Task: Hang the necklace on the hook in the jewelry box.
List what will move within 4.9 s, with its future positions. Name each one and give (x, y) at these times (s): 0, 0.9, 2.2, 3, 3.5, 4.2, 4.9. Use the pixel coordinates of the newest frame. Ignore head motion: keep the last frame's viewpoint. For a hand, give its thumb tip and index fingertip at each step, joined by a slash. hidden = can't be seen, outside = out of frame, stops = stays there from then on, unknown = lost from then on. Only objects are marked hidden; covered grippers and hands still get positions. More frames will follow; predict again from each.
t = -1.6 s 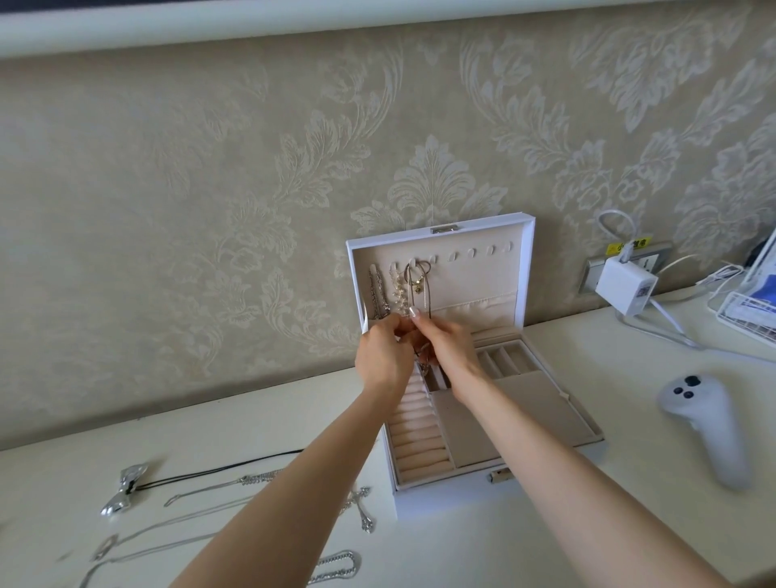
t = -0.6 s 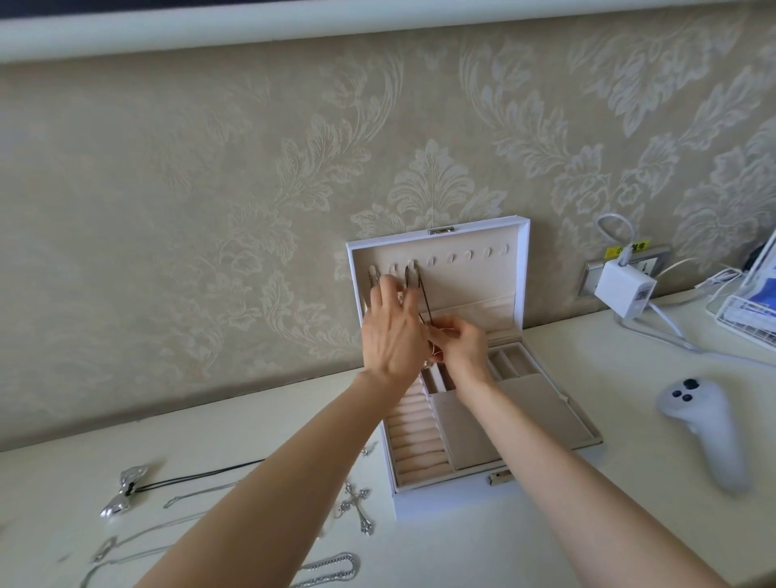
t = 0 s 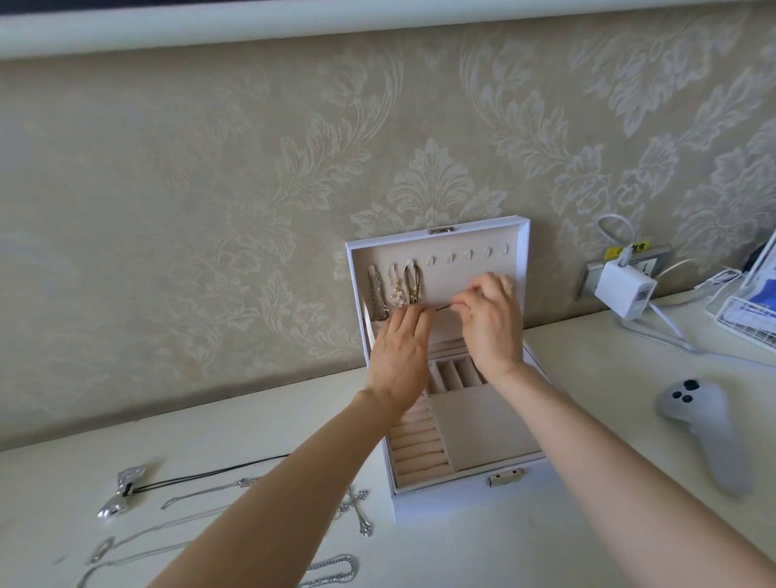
black cord necklace with silver bow: (182, 480) (182, 480) (177, 477) (318, 348) (413, 304) (454, 331) (451, 351)
left hand: (408, 353)/(425, 321) (411, 357)/(426, 329) (301, 419)/(298, 420) (326, 334)/(321, 350) (417, 313)/(406, 327) (453, 339)/(453, 334) (446, 327)/(437, 334)
right hand: (459, 308)/(457, 310) (444, 322)/(433, 311) (309, 413)/(314, 406) (346, 321)/(336, 333) (441, 259)/(414, 268) (481, 286)/(466, 281) (446, 317)/(443, 302)

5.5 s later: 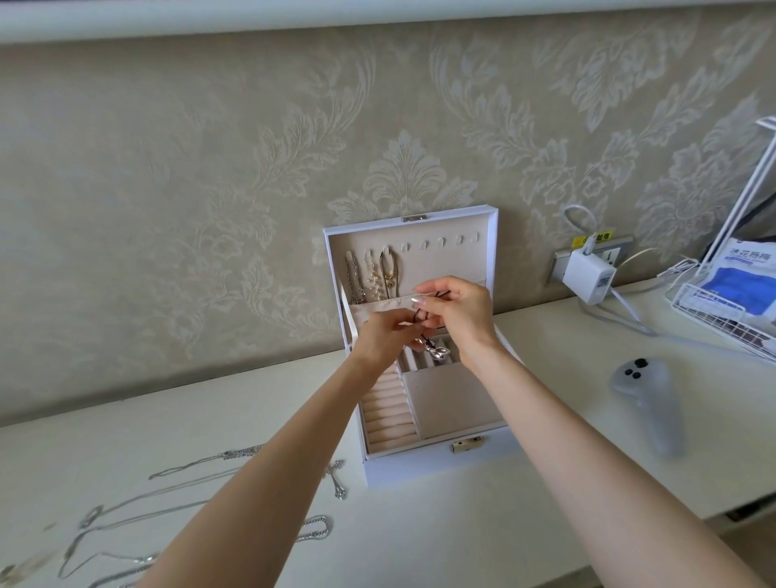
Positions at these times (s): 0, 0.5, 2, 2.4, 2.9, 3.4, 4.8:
black cord necklace with silver bow: (424, 330) (417, 331) (411, 316) (413, 312) (414, 282) (416, 264) (406, 276)
left hand: (422, 326)/(429, 328) (416, 325)/(410, 333) (396, 296)/(398, 292) (408, 285)/(412, 282) (397, 255)/(391, 255) (389, 244)/(382, 246) (388, 345)/(407, 302)
right hand: (417, 303)/(416, 292) (423, 298)/(427, 289) (455, 309)/(450, 313) (415, 298)/(408, 277) (411, 259)/(411, 255) (409, 241)/(407, 248) (430, 306)/(429, 324)

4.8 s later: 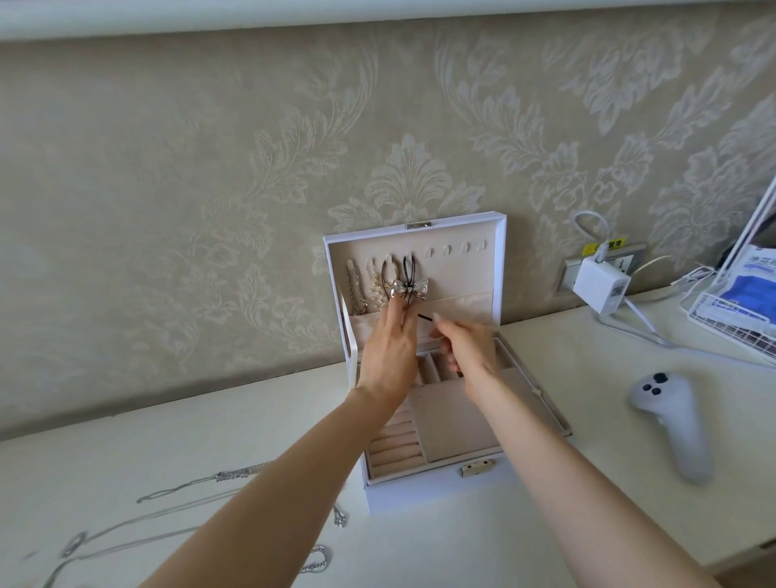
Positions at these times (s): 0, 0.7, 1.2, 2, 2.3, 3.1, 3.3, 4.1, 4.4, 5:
thin sparkly silver chain necklace: (221, 476) (221, 476) (221, 476) (221, 476) (221, 476) (221, 476) (217, 489) (268, 417) (308, 380) (376, 343)
left hand: (391, 358)/(412, 313) (411, 339)/(410, 321) (417, 332)/(412, 319) (415, 329)/(411, 311) (391, 327)/(399, 327) (282, 454)/(279, 440) (288, 448)/(282, 441) (329, 361)/(330, 362) (356, 325)/(359, 331) (403, 314)/(405, 302)
right hand: (436, 318)/(435, 336) (439, 298)/(435, 307) (464, 294)/(460, 268) (461, 317)/(439, 310) (432, 320)/(415, 311) (297, 428)/(302, 436) (300, 431)/(301, 439) (346, 337)/(342, 329) (357, 323)/(354, 307) (424, 353)/(404, 313)

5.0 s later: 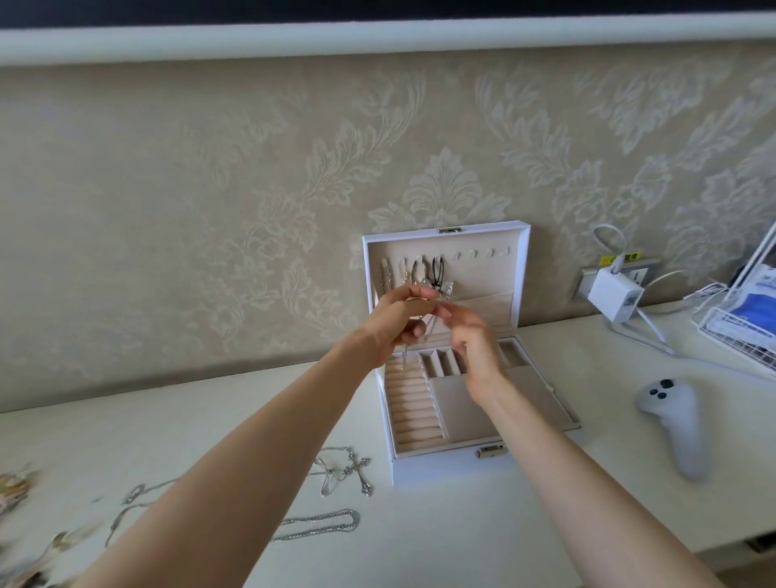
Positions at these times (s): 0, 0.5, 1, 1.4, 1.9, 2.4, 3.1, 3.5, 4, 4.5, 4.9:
thin sparkly silver chain necklace: (427, 327) (446, 300) (450, 299) (463, 289) (455, 279) (455, 283) (459, 289) (459, 288) (458, 288) (457, 284) (454, 278)
left hand: (431, 310)/(434, 299) (423, 282)/(422, 276) (432, 312)/(426, 307) (446, 316)/(453, 313) (458, 308)/(458, 309) (472, 316)/(471, 322) (469, 326)/(473, 327) (467, 327)/(471, 329) (453, 311)/(447, 312) (442, 326)/(441, 314) (438, 339)/(433, 338)
right hand: (448, 346)/(432, 310) (465, 303)/(466, 288) (465, 285)/(462, 293) (473, 272)/(459, 264) (459, 264)/(454, 255) (454, 257)/(455, 252) (456, 263)/(465, 260) (459, 258)/(455, 257) (459, 304)/(462, 311) (462, 304)/(464, 295) (448, 316)/(444, 314)

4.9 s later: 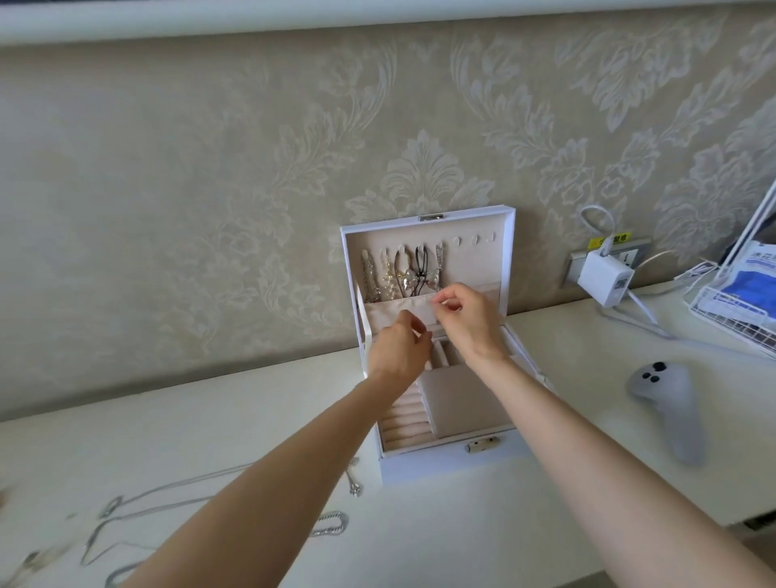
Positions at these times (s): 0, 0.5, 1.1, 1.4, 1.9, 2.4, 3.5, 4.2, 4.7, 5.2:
silver necklace with cross pendant: (352, 480) (352, 480) (344, 471) (338, 470) (327, 457) (323, 417) (449, 340) (444, 352) (430, 348) (427, 360)
left hand: (425, 330)/(420, 330) (314, 415)/(302, 417) (289, 439)/(283, 436) (302, 434)/(303, 409) (307, 416)/(306, 418) (286, 364)/(293, 367) (441, 328)/(439, 320) (443, 322)/(447, 326) (435, 310)/(435, 312) (445, 328)/(447, 337)
right hand: (435, 307)/(430, 305) (324, 403)/(314, 395) (332, 433)/(331, 427) (332, 426)/(330, 431) (321, 429)/(312, 426) (312, 398)/(311, 398) (441, 298)/(438, 298) (457, 315)/(462, 320) (458, 308)/(455, 307) (443, 315)/(444, 324)

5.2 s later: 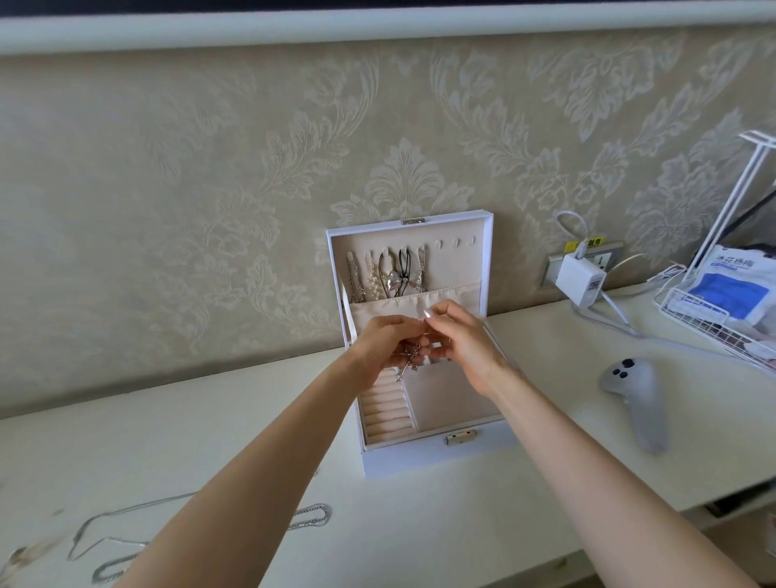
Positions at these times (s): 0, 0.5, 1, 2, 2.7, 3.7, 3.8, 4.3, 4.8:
silver necklace with cross pendant: (407, 358) (402, 364) (407, 356) (410, 351) (409, 357) (431, 296) (432, 292) (440, 263) (446, 265)
left hand: (425, 327)/(427, 336) (432, 334)/(430, 344) (420, 327)/(425, 325) (406, 324)/(411, 316) (415, 340)/(420, 331) (433, 279)/(431, 281) (437, 265)/(432, 273) (425, 246)/(421, 252) (427, 243)/(430, 256)
right hand: (423, 315)/(425, 324) (420, 320)/(425, 329) (417, 320)/(414, 319) (411, 331)/(411, 330) (418, 327)/(420, 333) (443, 281)/(443, 273) (442, 277)/(438, 266) (443, 252)/(439, 244) (444, 242)/(454, 238)

